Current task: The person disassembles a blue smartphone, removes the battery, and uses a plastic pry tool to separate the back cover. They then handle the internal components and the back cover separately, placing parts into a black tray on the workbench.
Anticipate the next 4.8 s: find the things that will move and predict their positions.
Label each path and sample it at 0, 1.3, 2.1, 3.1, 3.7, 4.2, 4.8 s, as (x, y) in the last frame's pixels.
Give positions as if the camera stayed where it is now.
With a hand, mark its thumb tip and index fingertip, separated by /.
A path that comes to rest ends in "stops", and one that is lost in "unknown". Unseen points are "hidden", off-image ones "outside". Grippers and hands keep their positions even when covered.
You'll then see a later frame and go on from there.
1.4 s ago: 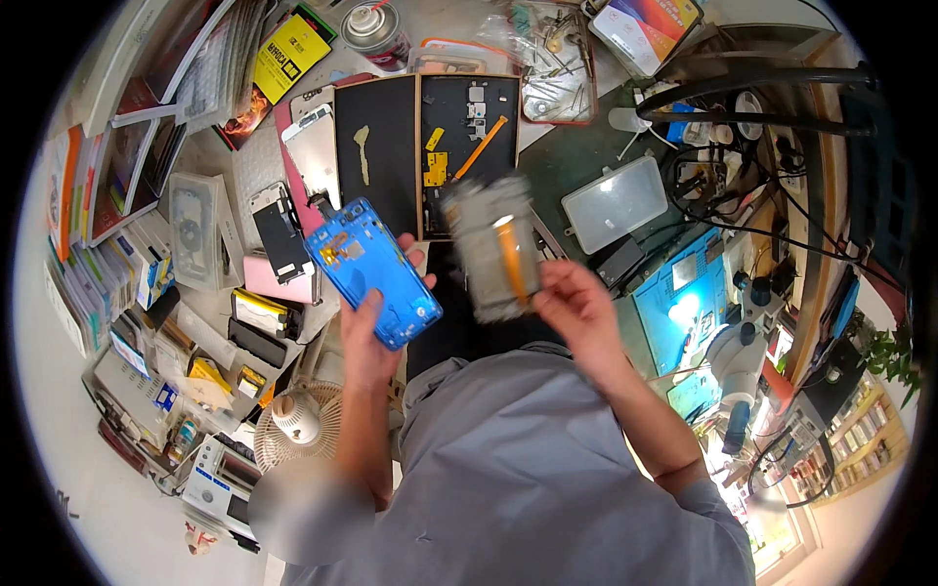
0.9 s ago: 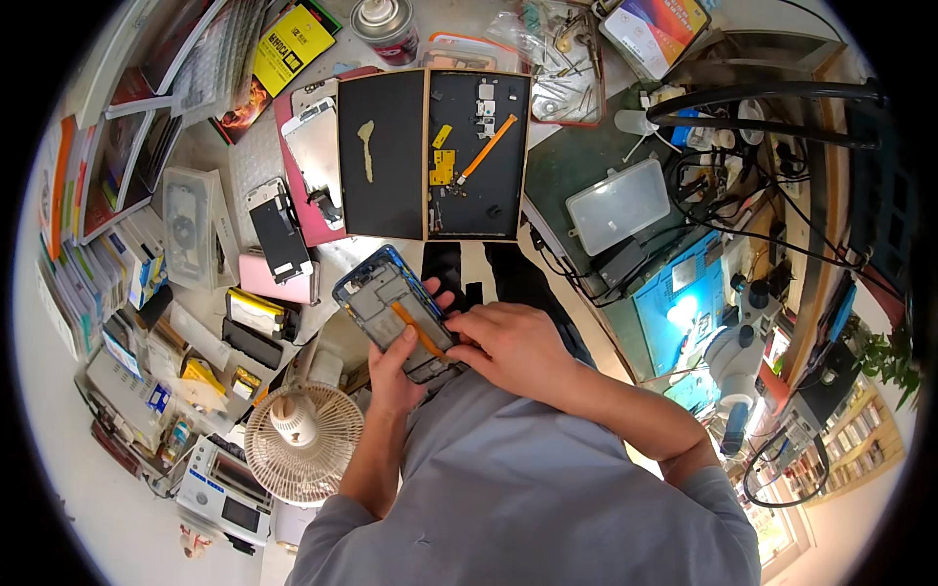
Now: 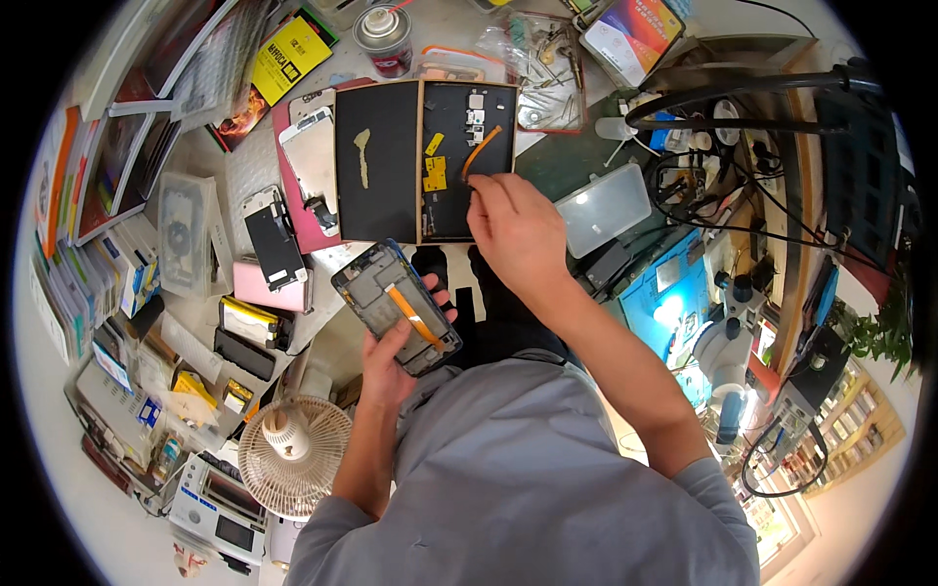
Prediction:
phone screen assembly with gray metal frame: (396, 308) hidden (405, 303) (407, 270) (410, 277) (416, 291) (413, 311)
orange flex cable with small board: (479, 151) (495, 193) (455, 154) stops
phone motherboard with metal shields: (475, 117) (475, 117) (475, 117) (461, 268) (472, 289) (485, 300) (460, 318)
right hand: (480, 199)/(479, 179) (511, 246)/(504, 242) (494, 169)/(507, 162) (494, 276)/(501, 276) (496, 296)/(505, 284) (496, 314)/(459, 302) (477, 320)/(469, 300)

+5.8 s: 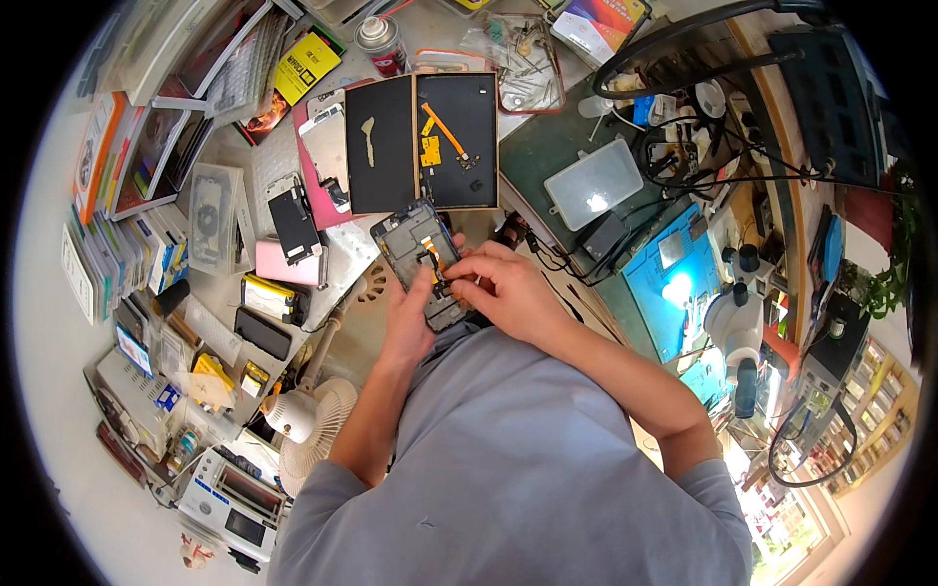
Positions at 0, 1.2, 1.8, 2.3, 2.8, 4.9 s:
phone screen assembly with gray metal frame: (422, 264) (400, 266) (389, 259) (395, 266) (408, 257) (413, 236)
orange flex cable with small board: (446, 132) (446, 124) (476, 126) (476, 136) (425, 191) (444, 245)
phone motherboard with metal shields: (435, 270) (403, 279) (389, 269) (395, 276) (409, 271) (417, 256)
left hand: (418, 261)/(441, 237) (415, 270)/(412, 238) (398, 263)/(384, 246) (404, 272)/(389, 250) (389, 259)/(398, 241) (419, 242)/(408, 221)
right hand: (461, 288)/(456, 275) (466, 156)/(483, 152) (492, 163)/(494, 158) (499, 169)/(490, 160) (467, 225)/(455, 213) (497, 262)/(483, 246)

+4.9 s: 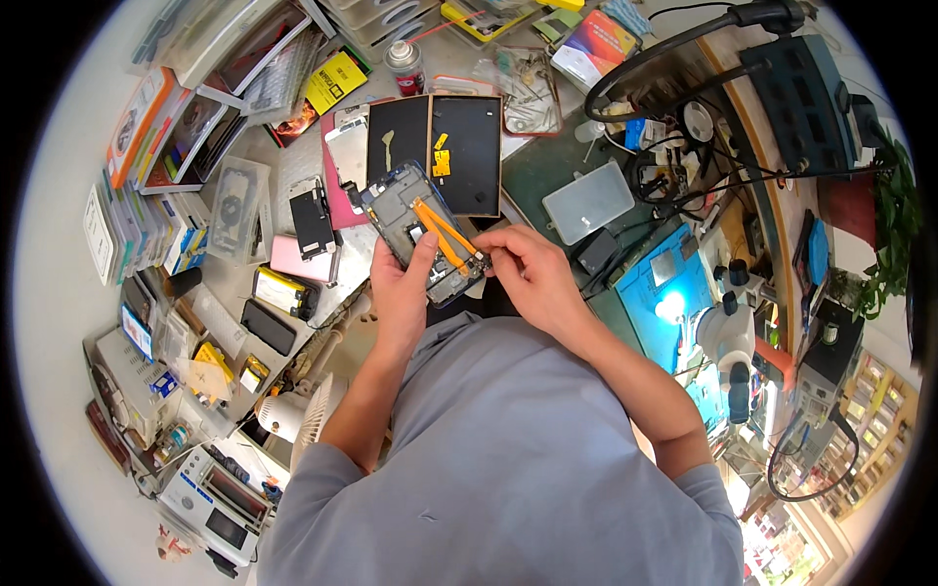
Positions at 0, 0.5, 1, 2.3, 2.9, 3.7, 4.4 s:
blue phone back cover: hidden hidden hidden (453, 202) (456, 203) (443, 246) (419, 262)
phone screen assembly with gray metal frame: (422, 231) (435, 238) (432, 231) (449, 206) (453, 207) (441, 248) (417, 265)
orange flex cable with small board: (450, 233) (462, 236) (471, 222) (480, 228) (482, 228) (460, 252) (430, 248)
phone motherboard with metal shields: (425, 248) (437, 254) (439, 252) (453, 221) (457, 222) hidden hidden
left hand: (428, 235)/(419, 219) (438, 238)/(431, 223) (440, 244)/(429, 224) (464, 218)/(452, 194) (467, 219)/(457, 196) (449, 251)/(448, 239) (429, 266)/(423, 256)
right hand: (496, 257)/(484, 243) (493, 251)/(482, 244) (488, 259)/(479, 254) (492, 279)/(485, 255) (494, 278)/(485, 253) (474, 280)/(477, 268) (450, 289)/(451, 277)

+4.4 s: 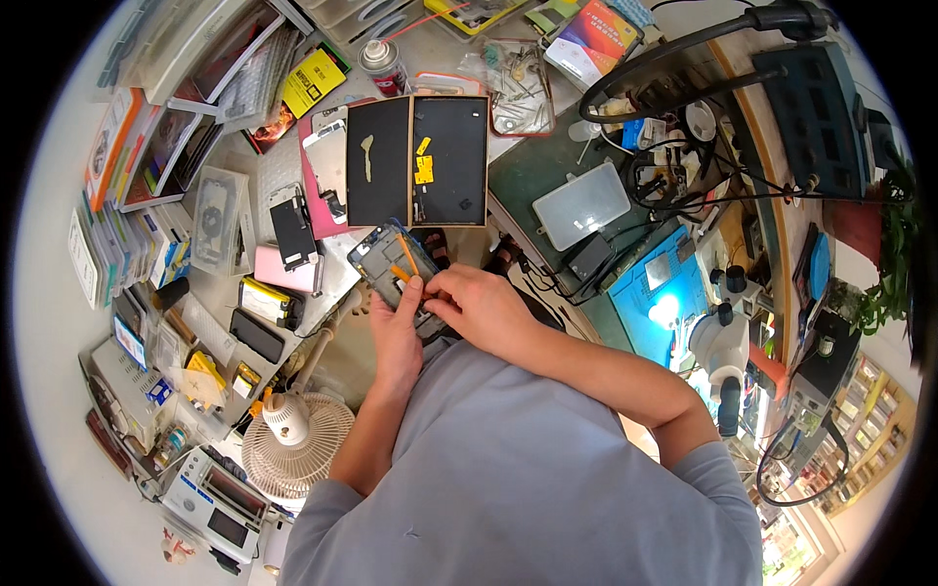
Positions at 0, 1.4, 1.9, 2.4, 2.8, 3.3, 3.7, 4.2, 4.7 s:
blue phone back cover: (402, 275) (398, 288) (400, 287) (387, 267) (383, 274) (393, 269) (411, 262) (413, 255) (408, 245)
phone screen assembly with gray metal frame: (400, 278) (395, 288) (397, 286) (384, 264) (393, 255) (411, 254) (439, 246) (452, 232) (472, 201)
orange flex cable with small board: (412, 262) (404, 270) (408, 269) (398, 237) hidden hidden hidden hidden hidden
phone motherboard with metal shields: hidden (402, 299) (405, 297) (409, 271) hidden hidden hidden hidden hidden
left hand: (412, 280)/(406, 268) (383, 296)/(385, 273) (375, 291)/(387, 270) (359, 280)/(393, 248) (352, 274)/(388, 239) (346, 273)/(399, 235) (359, 266)/(419, 235) (357, 257)/(420, 228) (392, 248)/(412, 222)
right hand: (433, 305)/(435, 292) (469, 185)/(470, 178) (446, 206)/(448, 194) (419, 318)/(414, 247) (425, 308)/(417, 243) (437, 301)/(436, 243) (470, 288)/(462, 245) (481, 278)/(478, 243) (494, 252)/(489, 223)

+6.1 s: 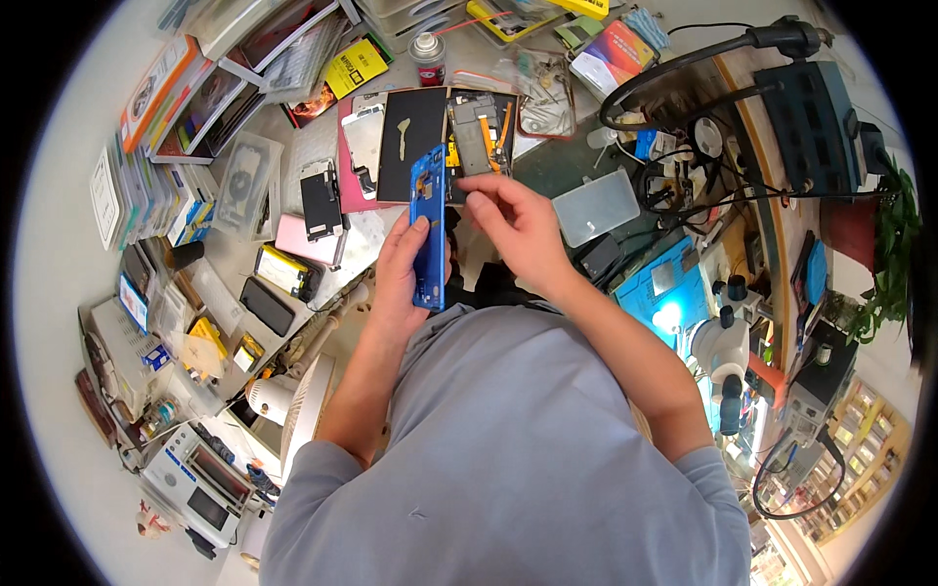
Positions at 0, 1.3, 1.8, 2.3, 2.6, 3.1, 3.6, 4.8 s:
blue phone back cover: (429, 227) (434, 269) (423, 276) (417, 276) (421, 270) (428, 259) (431, 245) (452, 261)
left hand: (420, 221)/(436, 204) (434, 269)/(418, 248) (419, 278)/(404, 257) (413, 276)/(401, 258) (418, 274)/(400, 252) (405, 259)/(391, 235) (406, 252)/(392, 225) (430, 280)/(399, 232)
right hand: (471, 203)/(465, 186) (462, 264)/(467, 258) (451, 278)/(455, 270) (446, 282)/(445, 268) (451, 273)/(447, 261) (463, 263)/(457, 241) (482, 257)/(469, 226) (494, 259)/(478, 211)

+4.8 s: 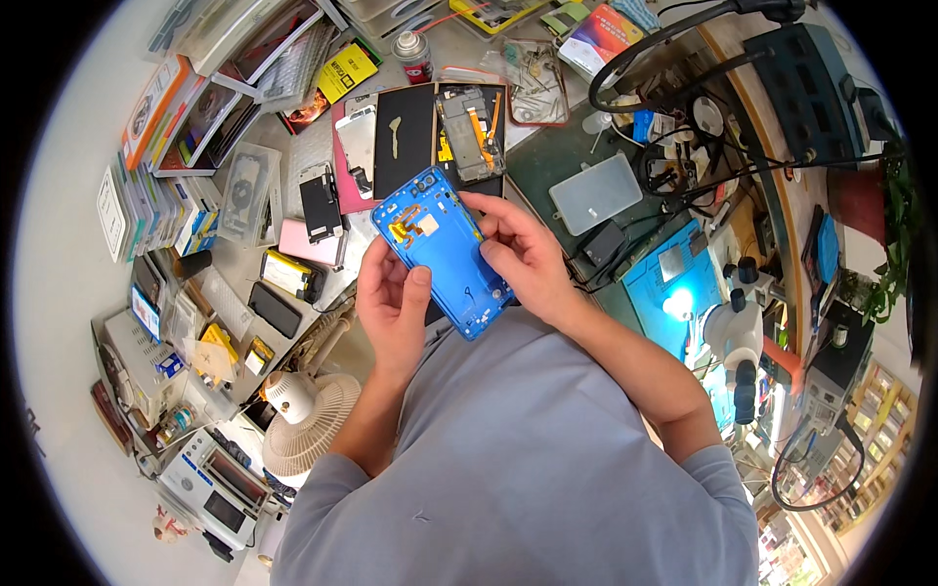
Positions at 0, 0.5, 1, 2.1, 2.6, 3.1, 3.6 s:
blue phone back cover: (443, 252) (441, 266) (440, 276) (431, 255) stops
left hand: (420, 272)/(389, 227) (428, 306)/(375, 231) (435, 327)/(369, 237) (390, 253)/(383, 223) (405, 240)/(397, 222) (409, 239)/(399, 224) (415, 238)/(414, 223)
right hand: (485, 248)/(465, 201) (484, 255)/(463, 216) (482, 262)/(458, 226) (481, 260)/(459, 214) (482, 261)/(466, 224) (478, 268)/(464, 231) (474, 269)/(463, 240)

